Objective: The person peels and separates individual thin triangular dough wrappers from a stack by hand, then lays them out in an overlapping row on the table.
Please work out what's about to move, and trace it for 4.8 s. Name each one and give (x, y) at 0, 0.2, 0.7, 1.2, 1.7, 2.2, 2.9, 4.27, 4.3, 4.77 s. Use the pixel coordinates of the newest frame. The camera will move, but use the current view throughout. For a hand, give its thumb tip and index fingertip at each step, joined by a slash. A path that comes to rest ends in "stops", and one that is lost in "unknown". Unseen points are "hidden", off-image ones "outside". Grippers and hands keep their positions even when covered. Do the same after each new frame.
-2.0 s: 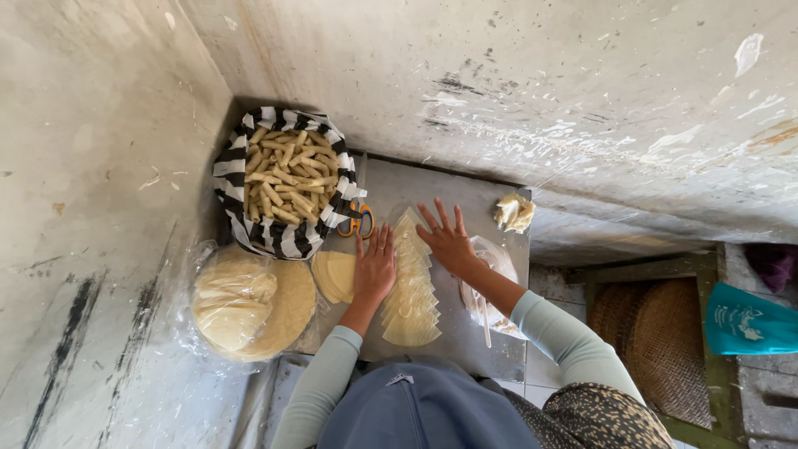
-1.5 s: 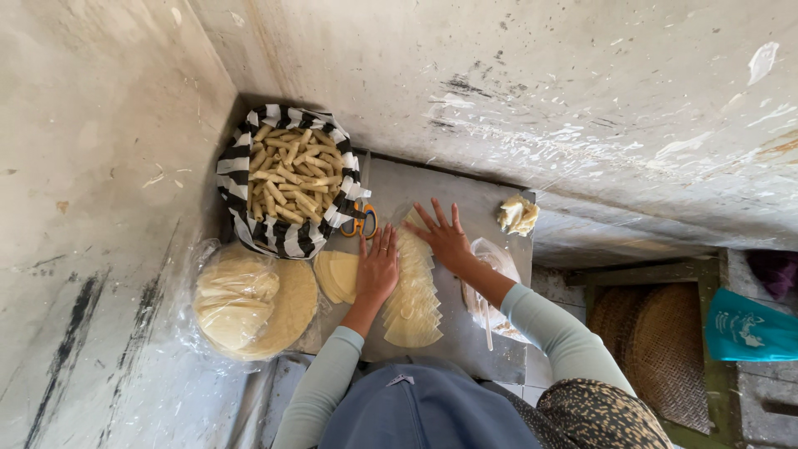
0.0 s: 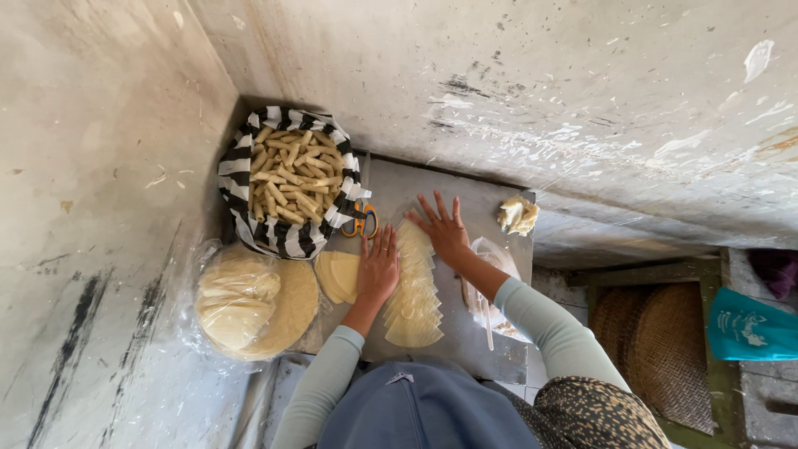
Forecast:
left hand: (398, 253)/(393, 229) (398, 253)/(391, 230) (398, 254)/(392, 231) (387, 258)/(393, 228) (387, 254)/(386, 248) (386, 308)/(384, 288) (392, 317)/(385, 287) stops
right hand: (441, 231)/(407, 212) (444, 230)/(419, 203) (442, 255)/(412, 228) (439, 285)/(431, 256) (432, 315)/(432, 287) (425, 321)/(409, 307) (423, 338)/(408, 306) (561, 229)/(525, 232) stops

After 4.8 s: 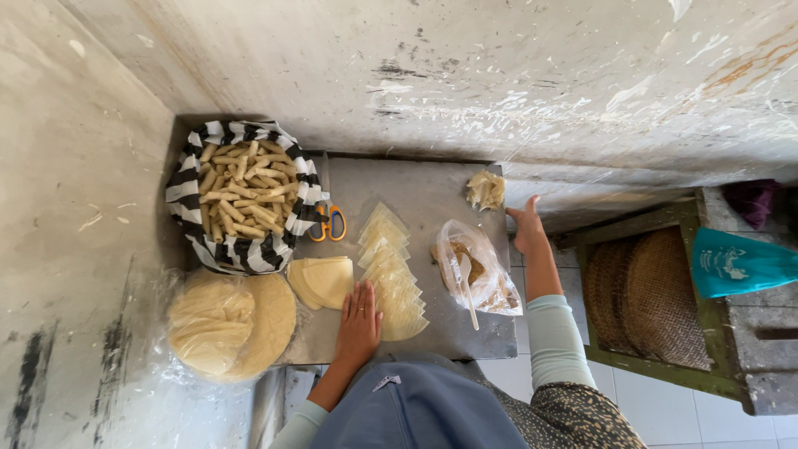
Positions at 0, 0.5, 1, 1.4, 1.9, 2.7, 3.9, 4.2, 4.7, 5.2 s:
left hand: (380, 314)/(368, 286) (379, 312)/(366, 284) (377, 315)/(365, 286) (377, 316)/(364, 288) (376, 316)/(363, 288) (372, 316)/(359, 289) (374, 317)/(362, 288) (376, 319)/(371, 292) (382, 316)/(377, 298) (454, 268)/(438, 253)
right hand: (538, 193)/(505, 205) (407, 311)/(400, 285) (401, 344)/(388, 321) (423, 330)/(409, 318) (427, 340)/(412, 328) (431, 356)/(425, 332) (425, 378)/(411, 340) (453, 354)/(465, 340) (508, 302)/(528, 298) (518, 299)/(521, 295)

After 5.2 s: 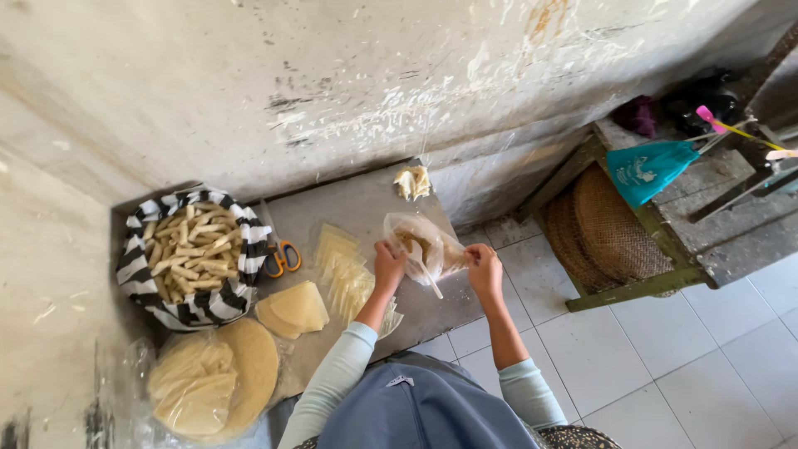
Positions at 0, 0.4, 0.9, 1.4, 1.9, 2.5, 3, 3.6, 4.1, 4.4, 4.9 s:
left hand: (405, 249)/(389, 242) (403, 272)/(391, 260) (409, 280)/(398, 263) (419, 280)/(408, 268) (418, 271)/(412, 251) (421, 271)/(414, 251) (417, 274)/(410, 248) (425, 272)/(418, 249) (419, 274)/(417, 252) (412, 279)/(400, 248) (410, 276)/(405, 243)
right hand: (468, 252)/(470, 248) (459, 231)/(458, 225) (457, 231)/(457, 227) (467, 215)/(472, 209) (425, 213)/(426, 208) (435, 205)/(433, 202) (443, 199)/(444, 187) (444, 286)/(424, 273) (442, 242)/(428, 223) (458, 246)/(448, 229) (464, 260)/(453, 251)

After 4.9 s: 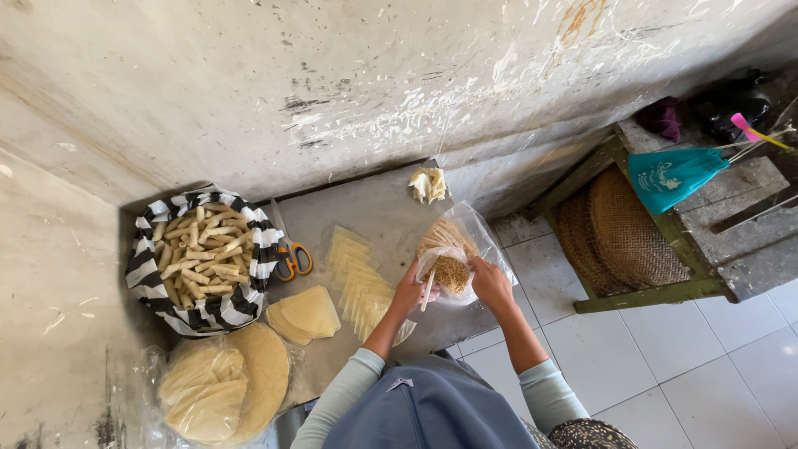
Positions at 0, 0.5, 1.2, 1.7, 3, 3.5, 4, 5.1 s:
white plastic spoon: (428, 289) (428, 289) (458, 267) (473, 261) (487, 272) (495, 273) (495, 274) (401, 327)
left hand: (425, 287)/(421, 252) (420, 287)/(415, 265) (360, 322)/(350, 302) (347, 338)/(339, 321) (365, 342)/(351, 341) (367, 343)/(351, 337) (365, 344)/(347, 334) (366, 342)/(348, 326)
right hand: (482, 273)/(471, 262) (453, 289)/(446, 275) (469, 266)/(463, 262) (483, 258)/(487, 248) (491, 269)/(497, 269) (503, 267)/(507, 269) (501, 269)/(505, 271) (403, 330)/(405, 322)

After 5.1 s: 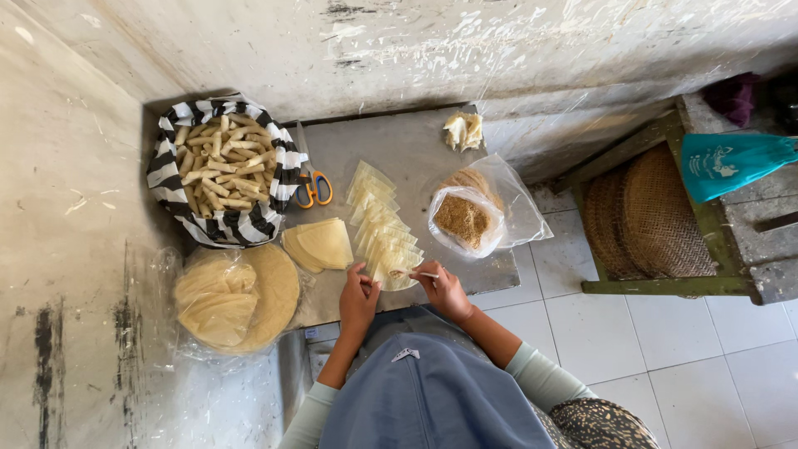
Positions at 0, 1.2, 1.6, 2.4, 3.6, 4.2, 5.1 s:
white plastic spoon: (418, 274) (452, 241) stops
thin triangular dough wrapper: (397, 277) (400, 276) (403, 275) (393, 274) (386, 274) (386, 271) (387, 263)
left hand: (379, 284)/(363, 265) (389, 294)/(376, 266) (387, 293)/(385, 277) (386, 287)/(387, 279) (383, 284)/(377, 278) (384, 280)/(377, 276) (381, 269)/(377, 265)
right hand: (419, 277)/(422, 270) (453, 269)/(462, 262) (436, 271)/(448, 264) (399, 288)/(398, 276) (396, 279)/(395, 274) (399, 276)/(397, 271) (409, 277)/(394, 256)

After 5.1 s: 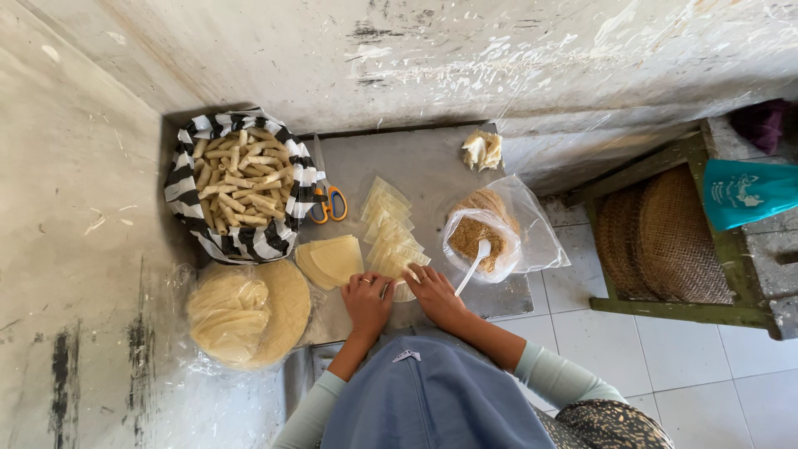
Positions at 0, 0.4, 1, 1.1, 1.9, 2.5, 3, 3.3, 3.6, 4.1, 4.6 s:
white plastic spoon: (473, 267) (473, 267) (486, 261) (487, 258) (535, 255) (534, 257) (489, 262) (439, 269) (423, 278) (430, 287) (477, 252)
thin triangular dough wrapper: (399, 278) (402, 271) (400, 264) (400, 264) (401, 263) (400, 263) (401, 265) (400, 266) (396, 266) (280, 228) hidden
left hand: (394, 284)/(389, 280) (398, 280)/(394, 270) (395, 271)/(391, 266) (394, 271)/(391, 266) (395, 271)/(392, 265) (394, 272)/(391, 266) (394, 273)/(392, 266) (394, 273)/(392, 267) (391, 271)/(388, 265) (289, 224)/(283, 221) (356, 270)/(350, 264)
right hand: (421, 293)/(406, 271) (437, 298)/(421, 275) (485, 289)/(469, 277) (480, 278)/(475, 272) (546, 260)/(535, 259) (541, 260)/(531, 259) (508, 264)/(497, 264) (449, 268)/(443, 270) (427, 291)/(426, 285) (430, 297)/(428, 290) (492, 263)/(489, 261)

